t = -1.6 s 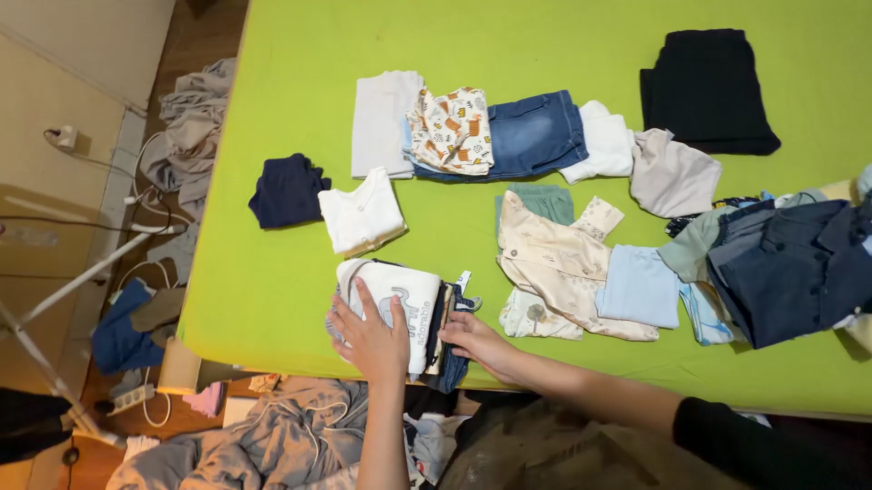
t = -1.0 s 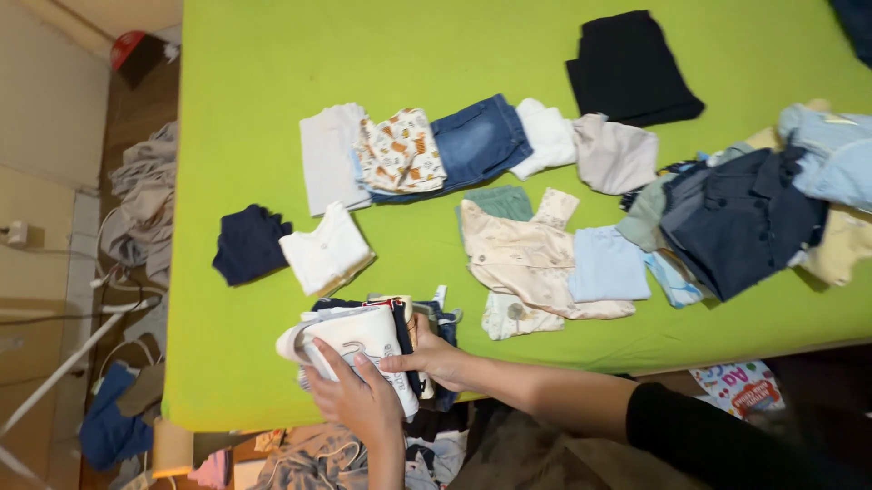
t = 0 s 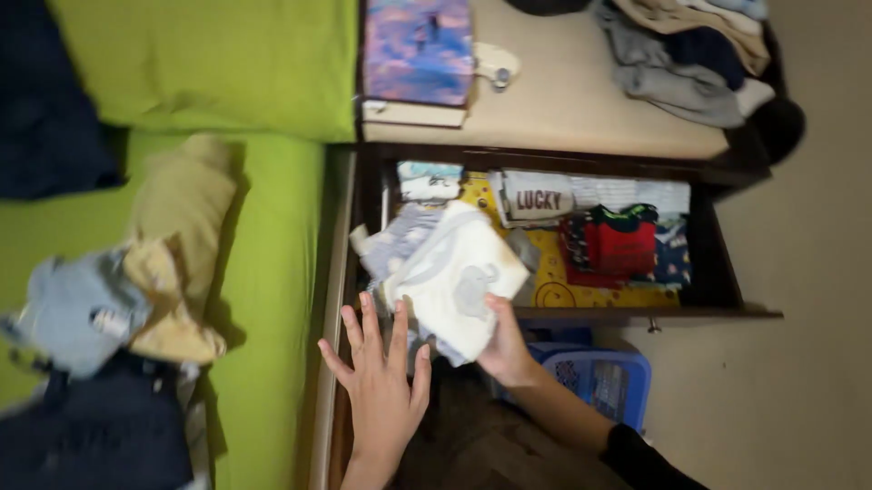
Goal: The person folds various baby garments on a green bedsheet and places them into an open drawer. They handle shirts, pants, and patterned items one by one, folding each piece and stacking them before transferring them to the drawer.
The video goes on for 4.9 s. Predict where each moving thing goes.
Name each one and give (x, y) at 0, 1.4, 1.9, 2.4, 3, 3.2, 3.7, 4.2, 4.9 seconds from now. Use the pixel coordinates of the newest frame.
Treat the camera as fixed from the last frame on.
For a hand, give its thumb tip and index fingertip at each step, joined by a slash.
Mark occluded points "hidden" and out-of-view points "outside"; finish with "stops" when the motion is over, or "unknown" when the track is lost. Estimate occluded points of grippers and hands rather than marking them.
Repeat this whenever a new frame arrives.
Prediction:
stack of folded clothes with white elephant-print top: (450, 279) (511, 211) (460, 242) (453, 240) (452, 219) (454, 212) stops
gray baby pants: (525, 256) (525, 256) (525, 256) (525, 256) (525, 256) (525, 256) (521, 261) (501, 239) (508, 241)
left hand: (424, 348)/(398, 300) (504, 185)/(499, 188) (459, 214)/(435, 179) (473, 248)/(463, 200) (460, 215)/(461, 169) (467, 221)/(462, 166) (501, 212)/(474, 169) (487, 197)/(473, 175) (519, 212)/(521, 193)
right hand: (490, 300)/(463, 284) (548, 199)/(528, 203) (493, 216)/(500, 212) (486, 252)/(479, 199) (483, 220)/(468, 171) (489, 214)/(492, 163) (532, 225)/(541, 229) (523, 208)/(530, 196) (520, 210)/(522, 205)

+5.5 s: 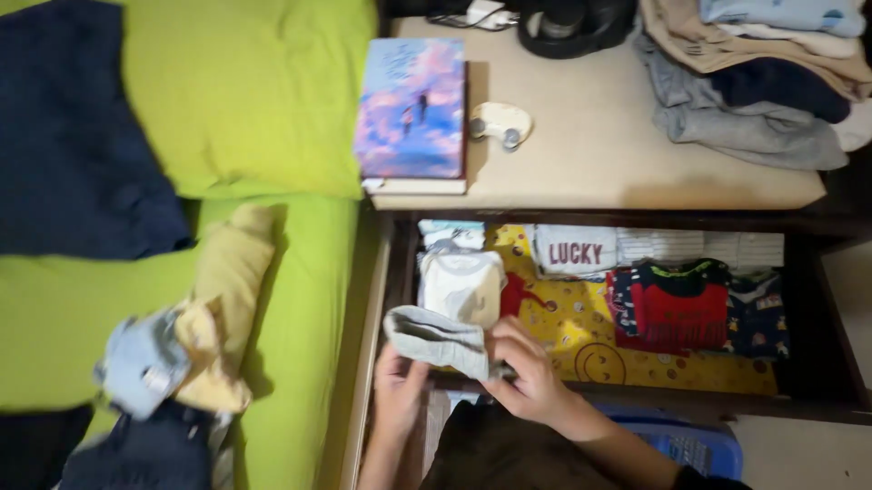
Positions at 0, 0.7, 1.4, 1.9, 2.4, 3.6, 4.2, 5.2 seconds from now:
gray baby pants: (441, 347) outside outside outside outside outside outside outside
left hand: (428, 354)/(423, 331) outside outside outside outside outside outside outside
right hand: (483, 373)/(485, 357) outside outside outside outside outside outside outside

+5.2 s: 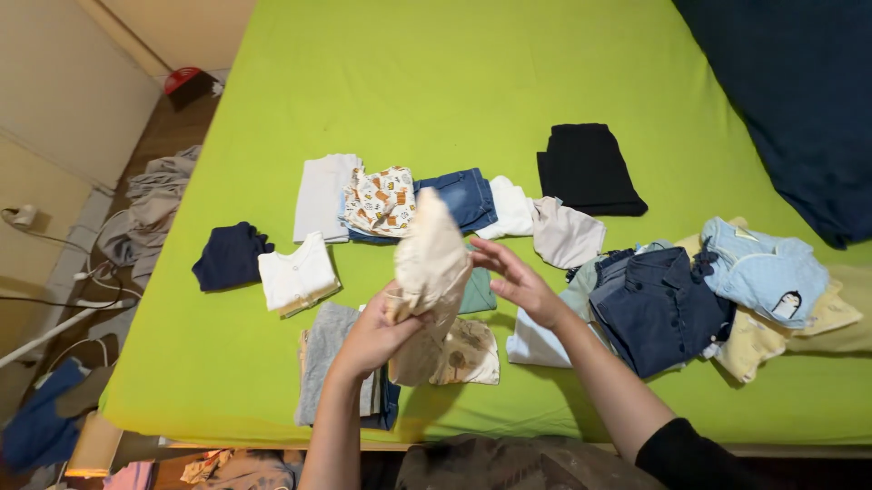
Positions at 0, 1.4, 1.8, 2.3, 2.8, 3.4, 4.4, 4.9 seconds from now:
cream patterned button shirt: (429, 286) (500, 238) (499, 212) (493, 328) (483, 311) (451, 316) (494, 319) (485, 324)
left hand: (430, 318)/(430, 283) (469, 180)/(451, 173) (478, 248)/(461, 235) (493, 416)/(489, 403) (514, 381)/(491, 361) (422, 315)/(429, 302) (411, 352)/(406, 351) (437, 368)/(431, 361)
right hand: (487, 288)/(476, 245) (548, 174)/(546, 165) (570, 236)/(570, 234) (558, 394)/(555, 390) (510, 360)/(508, 348) (494, 335)/(492, 302) (570, 379)/(549, 367) (495, 313)/(487, 297)

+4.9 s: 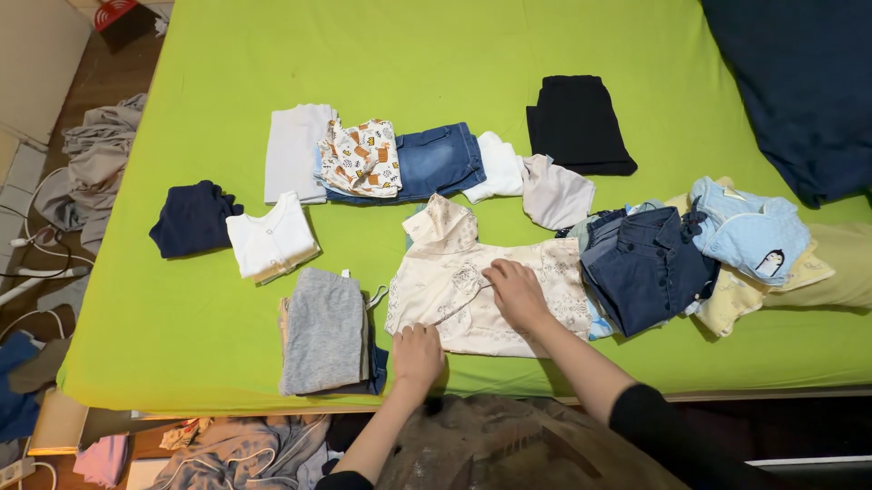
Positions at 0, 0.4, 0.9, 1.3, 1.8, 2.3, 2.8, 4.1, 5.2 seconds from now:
cream patterned button shirt: (480, 297) (479, 290) (486, 283) (485, 286) (483, 298) (473, 300) (483, 307) (450, 304) (379, 336)
left hand: (435, 345)/(429, 338) (423, 354)/(416, 358) (437, 257)/(418, 235) (436, 252)/(420, 242) (413, 293)/(413, 279) (414, 302)/(415, 283) (415, 284)/(407, 279) (402, 296)/(398, 281) (382, 341)/(398, 328)
right hand: (494, 289)/(486, 273) (512, 310)/(513, 308) (545, 256)/(536, 238) (544, 262)/(543, 252) (550, 299)/(544, 286) (452, 249)/(457, 238) (476, 334)/(491, 294) (453, 297)/(463, 285) (417, 387)/(388, 370)

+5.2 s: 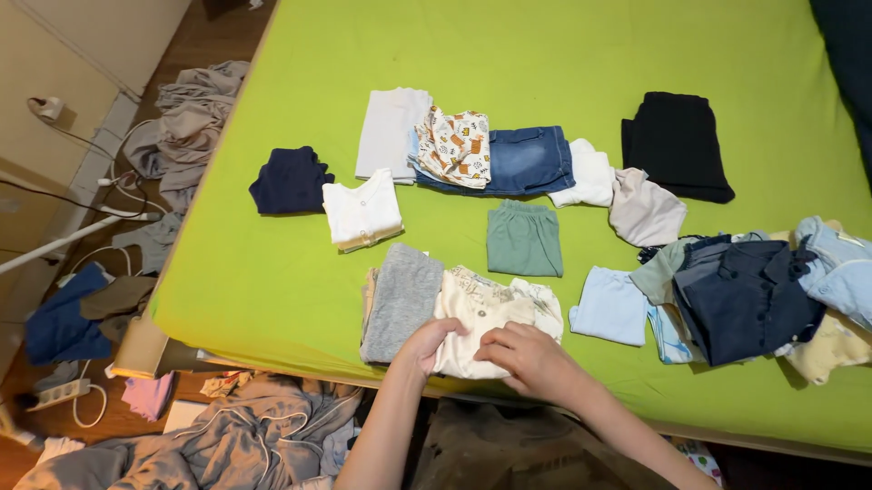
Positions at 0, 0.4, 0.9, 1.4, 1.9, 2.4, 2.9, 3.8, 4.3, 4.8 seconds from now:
cream patterned button shirt: (480, 321) (435, 287) (533, 233) (488, 268) (488, 268) (488, 268) (488, 268) (578, 268) (680, 415) hidden
small stack of folded white snap-button tops: (362, 212) (362, 212) (362, 212) (342, 200) (353, 206) (511, 228) (509, 298) (542, 321) (635, 365) outside
left hand: (467, 328)/(478, 317) (411, 305)/(430, 279) (495, 250)/(492, 222) (336, 217)/(326, 211) (339, 205)/(338, 218) (478, 224)/(482, 219) (495, 298)/(467, 287) (539, 325)/(533, 333) (643, 363)/(607, 326) outside
right hand: (507, 379)/(482, 357) (508, 293)/(489, 294) (567, 254)/(602, 234) (570, 307)/(591, 298) (516, 269)/(529, 253) (574, 238)/(555, 233) (538, 313)/(566, 306) (584, 324)/(569, 319) (686, 393)/(706, 395) outside

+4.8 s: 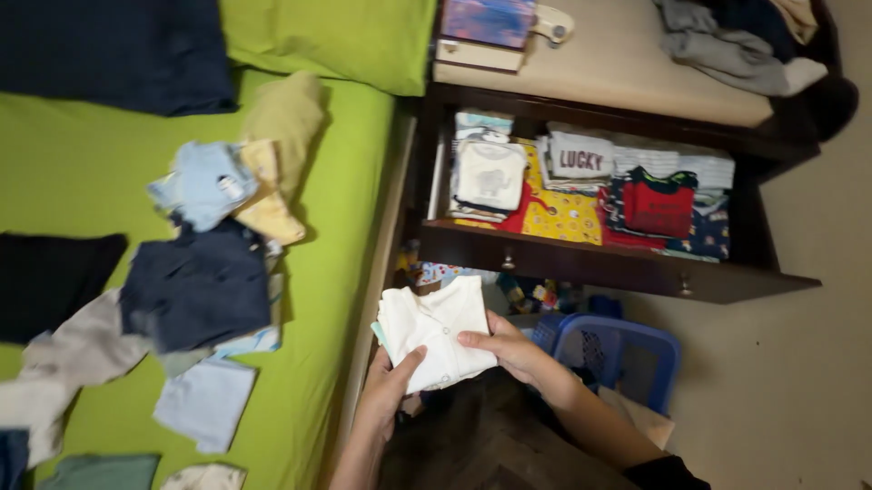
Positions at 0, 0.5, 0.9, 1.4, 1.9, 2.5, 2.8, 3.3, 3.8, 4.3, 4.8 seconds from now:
cream patterned button shirt: hidden hidden hidden outside (516, 75) (495, 70) (480, 97) stops
small stack of folded white snap-button tops: (436, 333) (571, 159) (614, 72) (583, 14) (520, 90) (514, 72) (526, 45) (601, 59) (700, 41) (655, 72) (649, 86)
left hand: (421, 348)/(414, 338) (548, 183)/(532, 177) (591, 94)/(573, 94) (547, 55)/(536, 45) (503, 115)/(496, 121) (491, 94)/(465, 115) (506, 67)/(504, 85) (582, 94)/(569, 99) (578, 111)/(540, 114) (563, 128)/(526, 136) (580, 136)/(548, 127)
right hand: (460, 336)/(454, 314) (583, 183)/(569, 181) (617, 109)/(605, 116) (585, 59)/(572, 58) (527, 113)/(528, 120) (523, 90)/(536, 95) (541, 72)/(524, 85) (611, 86)/(587, 91) (708, 74)/(688, 71) (657, 87)/(652, 89) (671, 78)/(676, 95)

